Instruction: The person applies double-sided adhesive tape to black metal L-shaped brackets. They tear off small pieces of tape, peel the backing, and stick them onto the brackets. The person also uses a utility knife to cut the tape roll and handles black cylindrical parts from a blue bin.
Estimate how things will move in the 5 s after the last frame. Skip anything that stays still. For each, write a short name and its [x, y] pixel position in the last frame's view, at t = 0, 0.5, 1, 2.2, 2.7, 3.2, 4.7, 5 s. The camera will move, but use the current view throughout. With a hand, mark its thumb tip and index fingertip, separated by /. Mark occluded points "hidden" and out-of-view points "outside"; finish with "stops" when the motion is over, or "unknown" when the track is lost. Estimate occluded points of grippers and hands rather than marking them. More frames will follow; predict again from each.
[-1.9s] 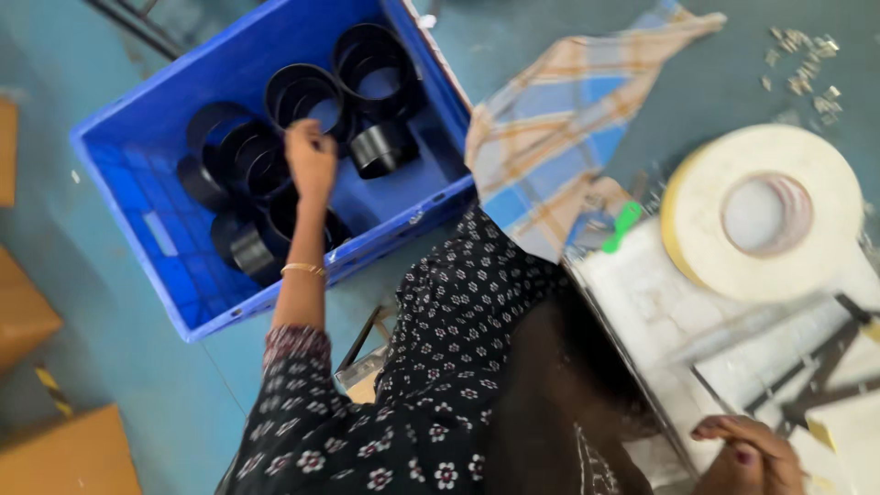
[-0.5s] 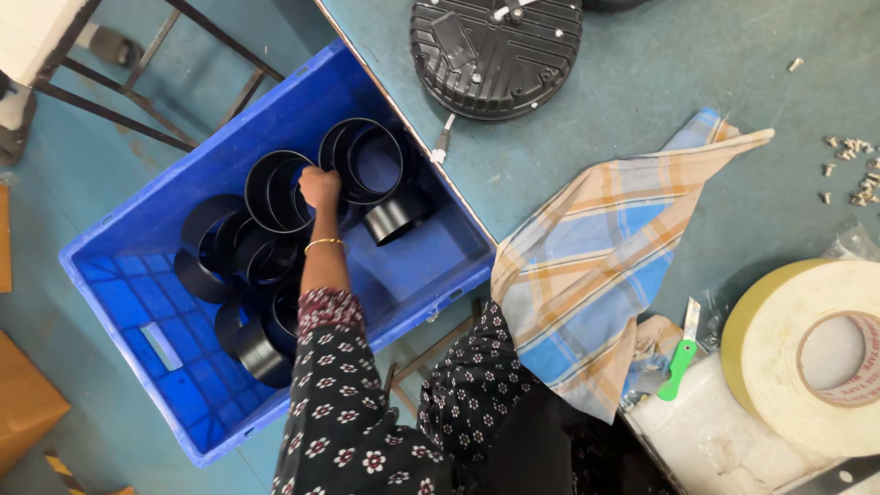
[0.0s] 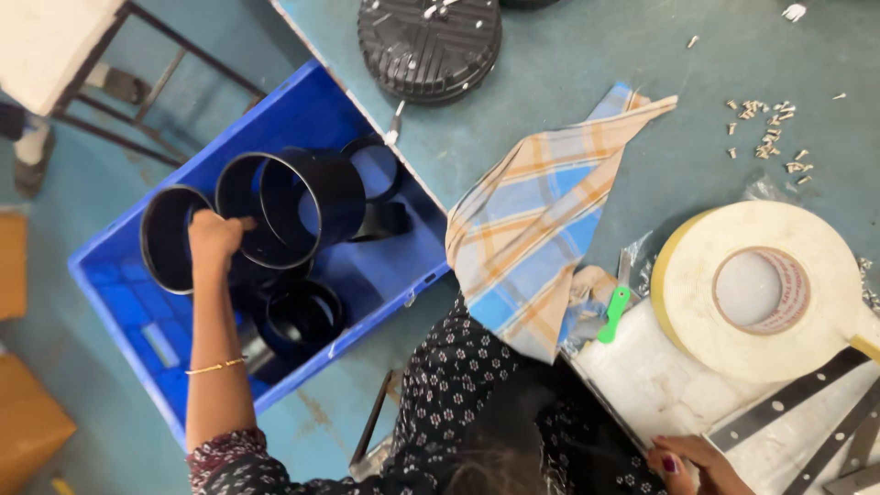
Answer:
bunch of black cylindrical rings: [261, 217] [234, 198] [517, 52] hidden outside stops
large double-sided tape roll: [759, 292] [759, 292] [759, 292] [759, 292] [759, 292] [737, 283] [778, 299] [736, 286]
black metal bracket: [791, 396] [791, 396] [791, 396] [791, 396] [791, 396] [779, 403] [779, 411] [779, 411]
yellow tape backing scrap: hidden hidden [866, 354] [866, 354] [866, 354] [875, 364] outside outside
left hand: [258, 221]/[233, 225] [213, 224]/[204, 215] [440, 2]/outside unknown
right hand: [673, 452]/[670, 441] [528, 389]/[521, 371] [535, 419]/[533, 374] outside outside [679, 452]/[708, 430] outside outside

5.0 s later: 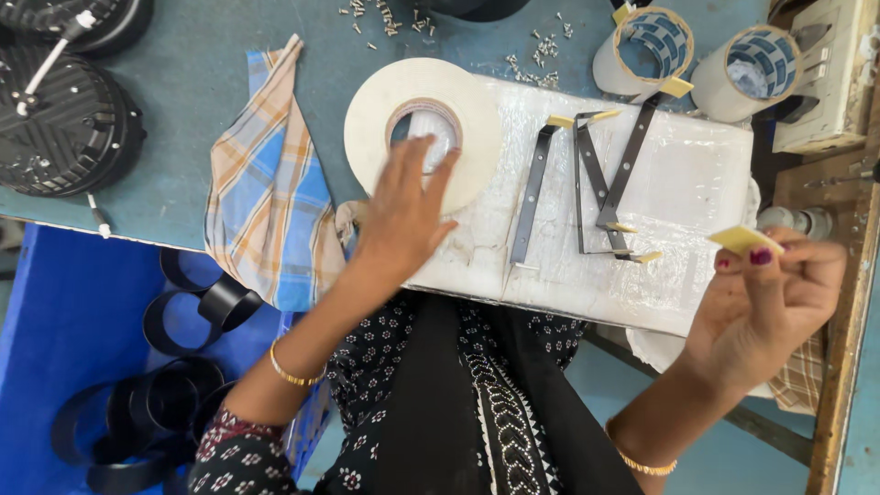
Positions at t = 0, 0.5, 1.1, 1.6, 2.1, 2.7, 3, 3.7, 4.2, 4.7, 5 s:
black metal bracket: [531, 195] [535, 180] [458, 257] [457, 255] [458, 253] [493, 242] [517, 228] [530, 192] [530, 192] [532, 245] [527, 271]
yellow-backed tape piece: [744, 241] [741, 260] [596, 305] [586, 296] [589, 295] [605, 287] [606, 294] [528, 264] [528, 264] [577, 329] [537, 332]
yellow tape backing scrap: [560, 121] [568, 133] [475, 240] [478, 239] [481, 231] [498, 166] [541, 148] [554, 118] [554, 118] [569, 162] [597, 251]
left hand: [459, 230]/[455, 164] [521, 255]/[528, 243] [537, 312]/[523, 307] [540, 312]/[525, 306] [548, 318]/[535, 308] [575, 324]/[562, 307] [571, 315]/[565, 298] [445, 221]/[434, 161] [469, 221]/[437, 159] [519, 211]/[509, 144] [556, 276]/[522, 283]
right hand: [763, 248]/[775, 265] [763, 271]/[769, 292] [612, 301]/[626, 290] [605, 290]/[615, 281] [596, 289]/[622, 273] [607, 298]/[624, 277] [610, 298]/[608, 280] [531, 266]/[533, 242] [578, 162]/[586, 125] [575, 163]/[575, 154] [608, 234]/[611, 222]

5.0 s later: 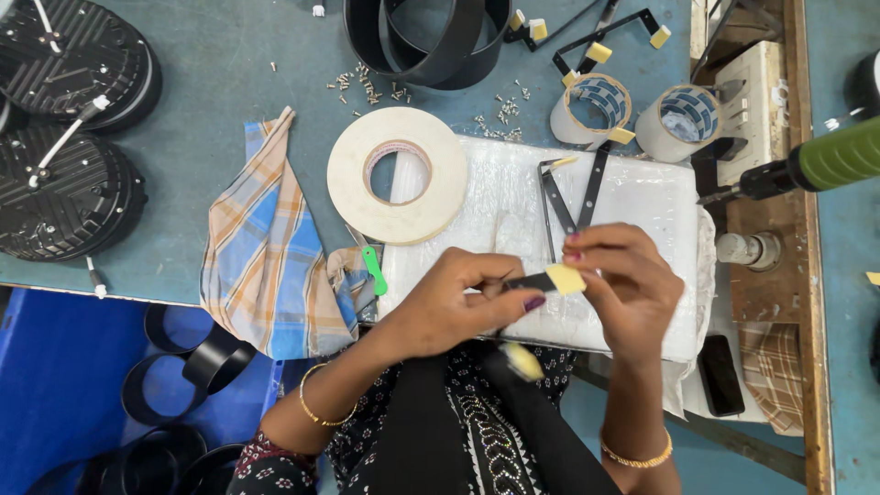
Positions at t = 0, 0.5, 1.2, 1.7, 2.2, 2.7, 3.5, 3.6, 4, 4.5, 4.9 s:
large double-sided tape roll: [397, 175] [397, 175] [397, 175] [397, 175] [397, 175] [397, 175] [397, 175] [397, 175] [397, 175] [406, 169] [445, 207]
black metal bracket: [506, 302] [509, 317] [525, 337] [529, 341] [542, 361] [536, 348] [492, 230] [487, 221] [495, 213] stops
yellow-backed tape piece: [521, 360] hidden hidden hidden [467, 292] [493, 250] [506, 166] [498, 155] [501, 147] stops
yellow tape backing scrap: [565, 279] [546, 284] [560, 303] [562, 301] [583, 311] [592, 302] [758, 298] [714, 316] hidden hidden hidden
left hand: [532, 304]/[502, 314] [539, 326]/[483, 331] [550, 353]/[510, 341] [555, 357]/[518, 342] [561, 377]/[518, 362] [549, 364]/[517, 352] [489, 312]/[494, 305] [488, 305]/[498, 295] [481, 291]/[488, 261] [447, 243]/[416, 193] [482, 281]/[448, 225]
right hand: [575, 265]/[576, 253] [559, 304]/[563, 290] [572, 319]/[581, 305] [573, 325]/[582, 318] [599, 309]/[599, 300] [598, 306]/[597, 300] [752, 305]/[759, 299] [727, 319]/[729, 311] [666, 312]/[665, 311] [705, 341]/[693, 323] [497, 259]/[524, 218]

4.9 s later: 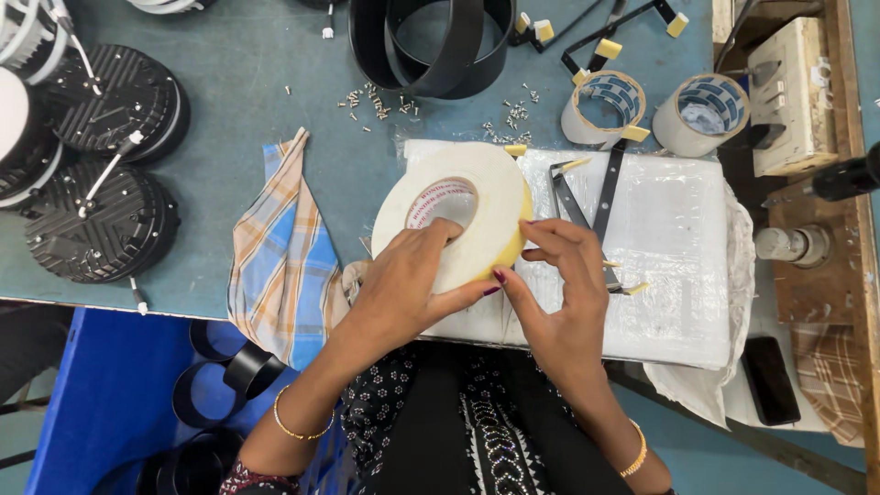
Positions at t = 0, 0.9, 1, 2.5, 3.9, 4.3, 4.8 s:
large double-sided tape roll: [451, 217] [401, 186] stops
black metal bracket: [516, 154] [516, 154] [516, 154] [487, 275] [501, 205] [501, 208] [573, 57]
yellow-backed tape piece: [516, 148] [516, 148] [516, 148] [511, 245] [505, 139] [506, 143] hidden
yellow-backed tape piece: hidden [674, 259] [677, 264] [578, 310] [504, 277] [515, 278] [576, 57]
left hand: [491, 290]/[456, 235] [463, 249]/[436, 194] [474, 269]/[454, 208] [548, 326]/[530, 329] [499, 283]/[495, 244] [522, 284]/[524, 260] [590, 71]/[589, 56]
right hand: [506, 267]/[530, 225] [687, 265]/[706, 261] [682, 271]/[705, 266] [582, 311]/[598, 287] [519, 282]/[508, 265] [579, 301]/[583, 271] [596, 308]/[593, 288]

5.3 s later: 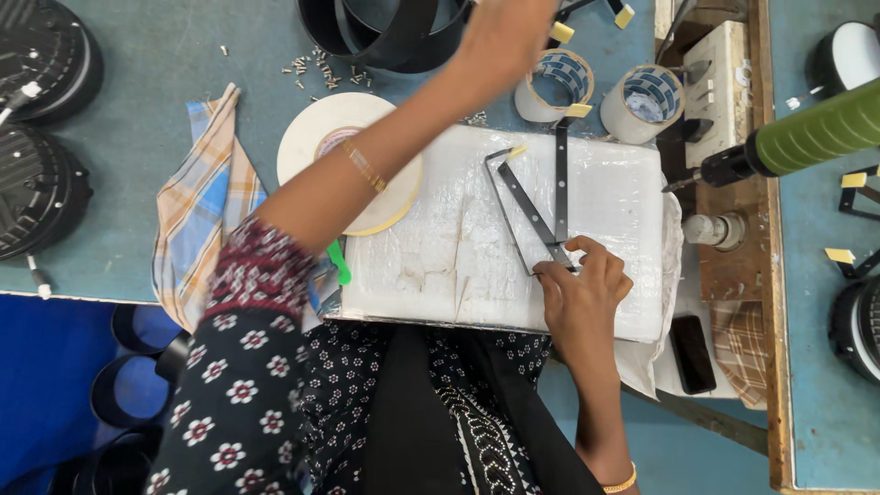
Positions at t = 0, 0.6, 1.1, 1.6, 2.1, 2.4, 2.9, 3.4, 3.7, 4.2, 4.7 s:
black metal bracket: [507, 216] [481, 263] [485, 310] [474, 310] [476, 307] [481, 315] [480, 315] [476, 334] [474, 332] [464, 303] [419, 252]
yellow tape backing scrap: hidden [537, 272] [511, 288] [497, 290] [499, 286] [508, 297] [504, 293] [518, 301] [531, 295] [512, 263] [525, 310]
yellow tape backing scrap: hidden [488, 181] hidden hidden hidden hidden [392, 300] [395, 296] [393, 277] [423, 272] [455, 266]
left hand: [552, 19]/[553, 10] [494, 301]/[491, 288] [490, 325]/[476, 327] [480, 325]/[468, 329] [482, 315]/[469, 326] [489, 331]/[474, 332] [488, 331]/[469, 326] [500, 348]/[474, 337] [498, 348]/[475, 337] [455, 302]/[458, 296] [397, 238]/[400, 264]
right hand: [541, 279]/[537, 267] [533, 293]/[561, 265] [522, 313]/[529, 301] [514, 314]/[513, 299] [513, 310]/[515, 300] [524, 302]/[530, 295] [520, 314]/[523, 300] [528, 306]/[536, 300] [547, 301]/[543, 287] [526, 270]/[526, 276] [490, 281]/[487, 270]

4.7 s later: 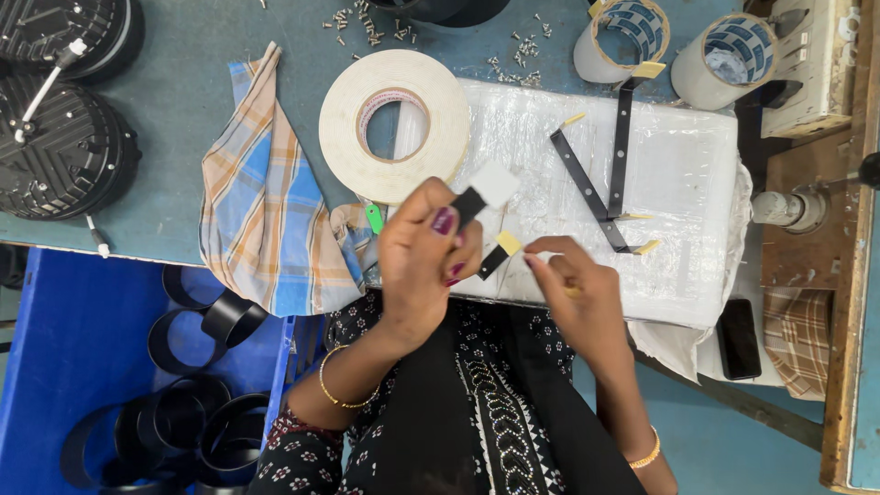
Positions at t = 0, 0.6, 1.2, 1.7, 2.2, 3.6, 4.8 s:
black metal bracket: [467, 227] [534, 219] [529, 224] [523, 219] [532, 225] [496, 190] [501, 172]
yellow tape backing scrap: [572, 290] hidden hidden hidden hidden [696, 264] hidden
yellow tape backing scrap: [507, 243] hidden hidden [518, 276] hidden [692, 264] hidden
left hand: [447, 211]/[448, 239] [525, 225]/[522, 238] [516, 232]/[513, 249] [502, 223]/[503, 242] [515, 231]/[515, 248] [486, 277]/[488, 273] [446, 213]/[408, 158]
right hand: [536, 258]/[533, 246] [511, 274]/[527, 274] [511, 280]/[525, 273] [517, 283]/[517, 270] [507, 289]/[519, 279] [697, 278]/[683, 281] [824, 303]/[802, 297]

